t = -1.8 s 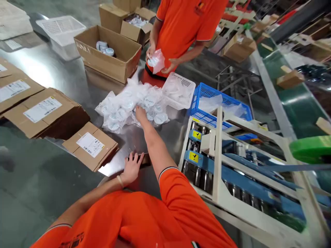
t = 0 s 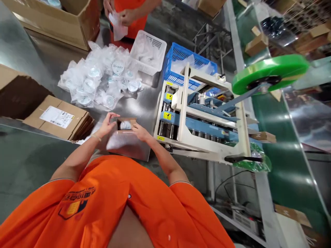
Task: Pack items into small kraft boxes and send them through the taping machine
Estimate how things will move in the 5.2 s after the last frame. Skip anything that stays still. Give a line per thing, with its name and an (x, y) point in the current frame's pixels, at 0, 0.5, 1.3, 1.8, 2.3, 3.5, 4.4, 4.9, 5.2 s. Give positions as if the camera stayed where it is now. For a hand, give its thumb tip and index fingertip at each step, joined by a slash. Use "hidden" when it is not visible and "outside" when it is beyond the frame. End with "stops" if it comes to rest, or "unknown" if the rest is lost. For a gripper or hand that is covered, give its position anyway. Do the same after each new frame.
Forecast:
small kraft box: (126, 125) (126, 128) (162, 106) hidden hidden hidden (262, 137) stops
small kraft box: (56, 118) (56, 118) (56, 118) (56, 118) (61, 119) (131, 128) (127, 123) (131, 129) (129, 128)
left hand: (118, 123)/(119, 117) (123, 123)/(124, 118) (164, 108)/(162, 98) (128, 120)/(130, 110) (64, 135)/(61, 135) (138, 117)/(134, 121) (118, 116)/(119, 115) (123, 126)/(125, 125) (128, 136)/(126, 135)
right hand: (132, 132)/(129, 131) (132, 128)/(128, 120) (143, 130)/(144, 127) (146, 129)/(147, 126) (75, 117)/(76, 113) (130, 135)/(123, 136) (125, 135)/(128, 136) (124, 131)/(123, 133) (127, 130)/(126, 132)

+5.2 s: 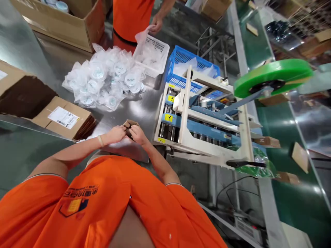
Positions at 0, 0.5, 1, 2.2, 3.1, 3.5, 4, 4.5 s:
small kraft box: (130, 129) (128, 128) (112, 126) (126, 126) (127, 124) (128, 127) (158, 107) hidden
round item in white plastic bag: (112, 102) (112, 102) (112, 102) (127, 126) (127, 123) hidden hidden hidden
left hand: (129, 137)/(127, 136) (130, 129)/(122, 119) (110, 132)/(108, 117) (128, 130)/(128, 126) (127, 124)/(125, 119) (128, 132)/(125, 119) (160, 110)/(158, 99) (144, 120)/(148, 109)
right hand: (128, 131)/(127, 132) (126, 139)/(130, 125) (119, 115)/(117, 116) (128, 123)/(128, 125) (132, 127)/(131, 124) (131, 131)/(130, 122) (142, 131)/(144, 128) (145, 131)/(146, 128)

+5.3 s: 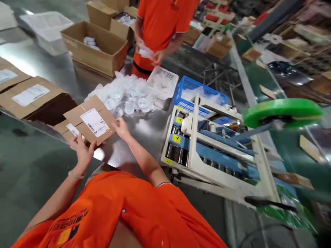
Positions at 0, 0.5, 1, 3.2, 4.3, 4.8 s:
small kraft box: (93, 122) (144, 149) (159, 150) (120, 132) (135, 141) (132, 139)
round item in white plastic bag: (118, 112) (118, 112) (118, 112) (121, 116) (134, 140) (132, 140)
left hand: (95, 141)/(87, 135) (138, 146)/(135, 148) (157, 140)/(154, 141) (121, 144)/(122, 130) (133, 145)/(133, 143) (128, 140)/(128, 136)
right hand: (114, 125)/(114, 124) (148, 151)/(147, 149) (148, 149)/(145, 150) (124, 115)/(124, 113) (139, 139)/(138, 140) (136, 145)/(134, 145)

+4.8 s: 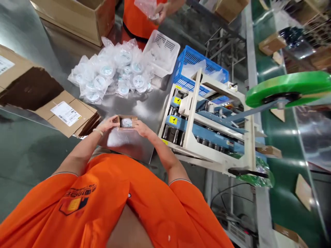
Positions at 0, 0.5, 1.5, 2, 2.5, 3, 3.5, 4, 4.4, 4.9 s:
small kraft box: (126, 123) (129, 122) (177, 108) (198, 117) (226, 131) (270, 151) stops
small kraft box: (66, 114) (66, 114) (66, 114) (68, 115) (86, 105) (130, 126) (132, 128) (133, 127) (132, 123) (119, 120)
left hand: (123, 123)/(122, 119) (128, 126)/(125, 115) (175, 117)/(177, 102) (75, 123)/(68, 121) (87, 126)/(77, 119) (127, 120)/(120, 127) (139, 117)/(136, 116) (130, 129)/(131, 126) (135, 123)/(128, 116) (121, 127)/(118, 113)
right hand: (132, 127)/(130, 127) (131, 127)/(129, 119) (146, 129)/(148, 125) (122, 111)/(118, 108) (113, 105)/(115, 100) (139, 127)/(135, 121) (128, 130)/(124, 132) (132, 125)/(130, 128) (129, 129)/(136, 118) (125, 122)/(125, 123)

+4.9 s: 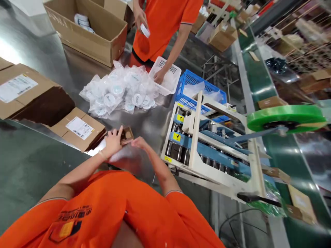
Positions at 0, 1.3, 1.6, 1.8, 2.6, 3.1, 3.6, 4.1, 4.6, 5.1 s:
small kraft box: (125, 136) (135, 143) (137, 142) (137, 141) (136, 140) (137, 140) (135, 145) (136, 142) (138, 142) (147, 130)
left hand: (125, 143)/(124, 129) (137, 144)/(135, 137) (135, 143)/(136, 138) (135, 143)/(135, 138) (136, 147)/(137, 140) (133, 144)/(135, 141) (133, 151)/(134, 139) (137, 143)/(136, 137) (139, 150)/(133, 133) (147, 136)/(143, 123)

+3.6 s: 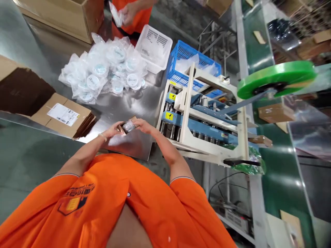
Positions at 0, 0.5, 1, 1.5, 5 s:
small kraft box: (128, 127) (129, 124) (132, 124) (151, 106) hidden
small kraft box: (63, 115) (63, 115) (63, 115) (63, 115) (127, 122)
left hand: (125, 132)/(126, 122) (129, 125)/(128, 119) (132, 131)/(125, 116) (139, 117)/(134, 105) (126, 123)/(124, 121)
right hand: (134, 128)/(131, 126) (133, 126)/(132, 123) (132, 125)/(131, 120) (145, 126)/(148, 122) (127, 118)/(126, 123)

